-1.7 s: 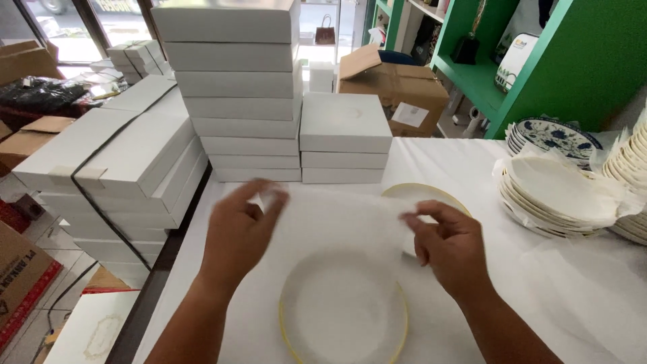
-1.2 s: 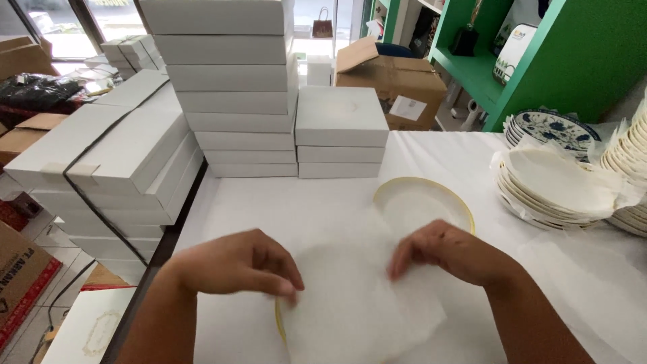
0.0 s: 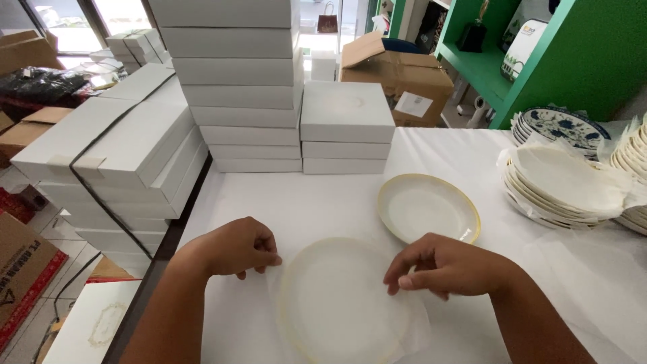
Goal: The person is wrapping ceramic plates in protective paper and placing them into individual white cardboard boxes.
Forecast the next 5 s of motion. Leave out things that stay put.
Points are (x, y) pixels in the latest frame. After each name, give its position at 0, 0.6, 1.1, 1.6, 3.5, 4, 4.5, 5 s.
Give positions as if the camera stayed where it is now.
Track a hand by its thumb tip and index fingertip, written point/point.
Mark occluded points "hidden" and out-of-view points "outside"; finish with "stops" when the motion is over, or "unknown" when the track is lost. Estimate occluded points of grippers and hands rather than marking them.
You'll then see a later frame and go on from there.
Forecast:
white tissue paper sheet: (346, 301) (345, 304) (341, 346) (419, 333) hidden hidden hidden hidden
yellow-rimmed white plate: (429, 210) (427, 211) (353, 265) (340, 299) (365, 300) stops
white box with gold emblem: (101, 324) (101, 324) (101, 324) (101, 324) (78, 346) outside (404, 118) (346, 213)
left hand: (270, 262)/(273, 264) (278, 257)/(269, 267) (280, 255)/(273, 268) (282, 256)/(280, 266) outside/(114, 351) outside (302, 183)/(294, 160) (328, 221)/(305, 184)
right hand: (400, 279)/(386, 279) (471, 207)/(467, 211) (396, 230)/(384, 236) (379, 262)/(368, 240) (405, 201)/(409, 211) (397, 222)/(401, 237) (407, 190)/(416, 160) (363, 227)/(373, 191)

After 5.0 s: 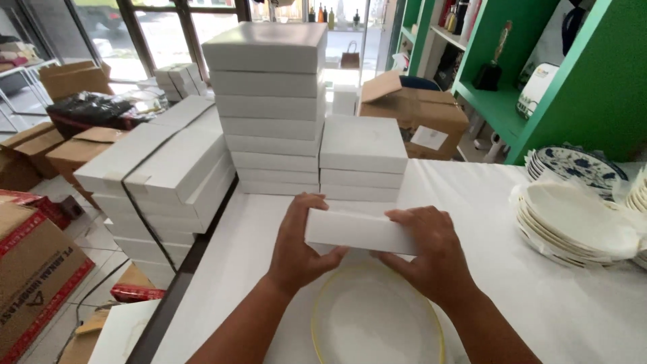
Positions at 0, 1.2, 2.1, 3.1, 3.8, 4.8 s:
white box with gold emblem: (361, 235) (370, 220) (369, 236) (396, 253) (365, 230) (389, 221)
left hand: (343, 243)/(325, 208) (341, 231)/(314, 201) (358, 257)/(339, 222) (351, 237)/(356, 247) (311, 206)/(323, 224) (312, 221)/(331, 210)
right hand: (376, 252)/(387, 218) (418, 226)/(415, 198) (394, 254)/(391, 228) (416, 233)/(445, 185) (443, 212)/(438, 201) (461, 206)/(450, 206)

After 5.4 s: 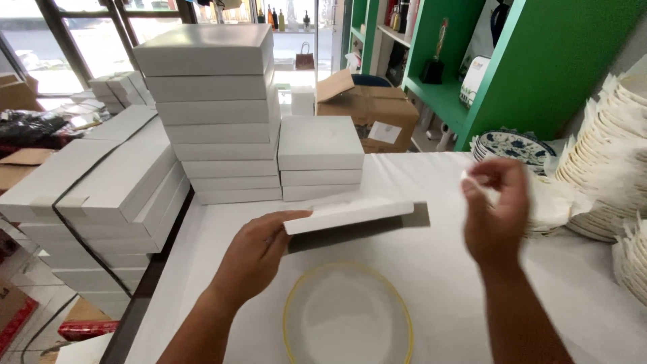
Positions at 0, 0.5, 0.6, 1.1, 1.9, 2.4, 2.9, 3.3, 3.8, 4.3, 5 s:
yellow-rimmed white plate: (347, 324) (349, 325) (349, 321) (397, 319) (448, 321) (457, 337) hidden hidden hidden (329, 214) (324, 230)
white box with gold emblem: (352, 220) (349, 219) (348, 219) (347, 223) (390, 253) (369, 276) (383, 282) (386, 265) (330, 244) (325, 236) (327, 242)
left hand: (281, 228)/(313, 216) (307, 237)/(328, 224) (310, 238)/(330, 224) (313, 247)/(335, 235) (388, 320)/(403, 291) (324, 239)/(295, 208) (339, 258)/(339, 239) (335, 253)/(338, 232) (290, 243)/(296, 251) (266, 240)/(243, 182) (271, 245)/(271, 214)
right hand: (463, 186)/(470, 174) (389, 351)/outside (395, 343)/(397, 353) (457, 328)/(450, 332) (492, 302)/(500, 327) (475, 298)/(479, 326) (472, 272)/(476, 309) (482, 264)/(458, 245) (352, 256)/(361, 175) (338, 244)/(365, 208) (387, 229)/(408, 196)

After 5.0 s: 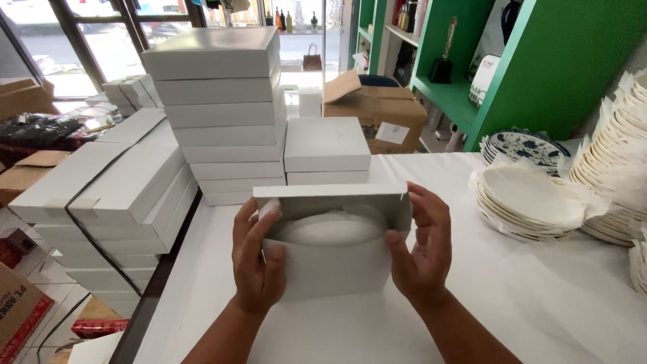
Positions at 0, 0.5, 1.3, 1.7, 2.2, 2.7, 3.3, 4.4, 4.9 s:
yellow-rimmed white plate: (329, 231) (331, 239) (341, 253) hidden hidden hidden hidden hidden hidden
white box with gold emblem: (332, 243) (332, 247) (339, 255) (332, 253) (334, 254) (336, 254) (327, 256) (365, 286) (343, 118)
left hand: (276, 245)/(277, 214) (264, 235)/(237, 202) (265, 237)/(281, 234) (253, 231)/(263, 229) (273, 249)/(279, 234) (313, 254)/(304, 241) (315, 240)/(309, 244) outside/(347, 358) (314, 263)/(314, 253)
right hand: (392, 231)/(414, 197) (399, 238)/(413, 199) (413, 230)/(407, 228) (413, 223)/(403, 220) (407, 229)/(400, 217) (364, 246)/(374, 234) (351, 240)/(347, 242) (425, 308)/(399, 315) (378, 116)/(383, 120)

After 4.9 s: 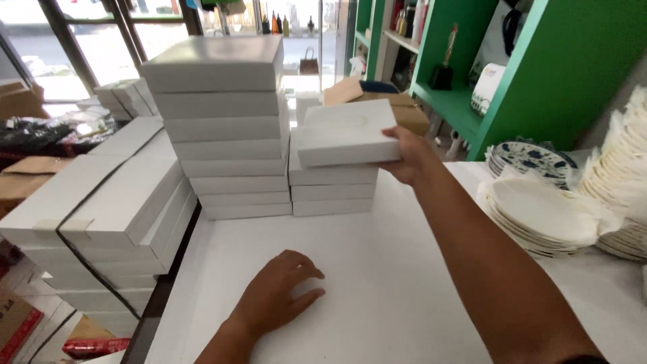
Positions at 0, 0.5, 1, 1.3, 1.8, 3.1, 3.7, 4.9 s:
white box with gold emblem: (349, 133) (330, 139) (329, 139) (330, 139) stops
white tissue paper sheet: (546, 209) (546, 209) (546, 209) (546, 209) (546, 209) (524, 197) (638, 155) (340, 328)
yellow-rimmed white plate: hidden hidden hidden hidden hidden (527, 216) (582, 182) (341, 330)
yellow-rimmed white plate: hidden hidden hidden hidden hidden hidden (564, 187) (332, 346)
left hand: (320, 289)/(320, 278) (315, 286)/(319, 272) (313, 285)/(315, 274) (313, 285)/(316, 275) (308, 285)/(311, 270) (300, 278)/(307, 277) (300, 276)/(307, 279) (302, 279)/(334, 288)
right hand: (385, 131)/(389, 134) (365, 136)/(375, 136) (370, 147)/(364, 129) (371, 148)/(362, 128) (361, 233)/(383, 205) (525, 200)/(538, 212) (610, 168)/(601, 178) outside

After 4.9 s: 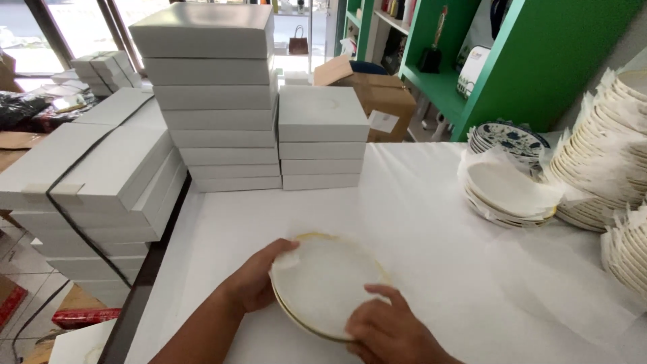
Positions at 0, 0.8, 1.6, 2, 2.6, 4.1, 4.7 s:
white tissue paper sheet: (332, 281) (412, 324) (565, 295) (563, 286) stops
yellow-rimmed white plate: (332, 285) (331, 310) (335, 311) (335, 310) (343, 305) (333, 253) (419, 221)
yellow-rimmed white plate: (323, 299) (338, 316) (340, 318) (338, 315) (327, 319) stops
white tissue paper sheet: hidden hidden outside (384, 362) (399, 335) (345, 190) (312, 237)
left hand: (296, 240)/(325, 250) (307, 256)/(321, 262) (298, 269)/(309, 270) (303, 261)/(281, 269) (286, 254)/(264, 265) (265, 229)/(267, 252) (248, 207)/(272, 222)
right hand: (346, 340)/(355, 338) (424, 313)/(427, 311) (549, 309)/(545, 299) (398, 303)/(427, 312) (390, 274)/(415, 294) (385, 229)/(389, 247) (452, 213)/(449, 215)

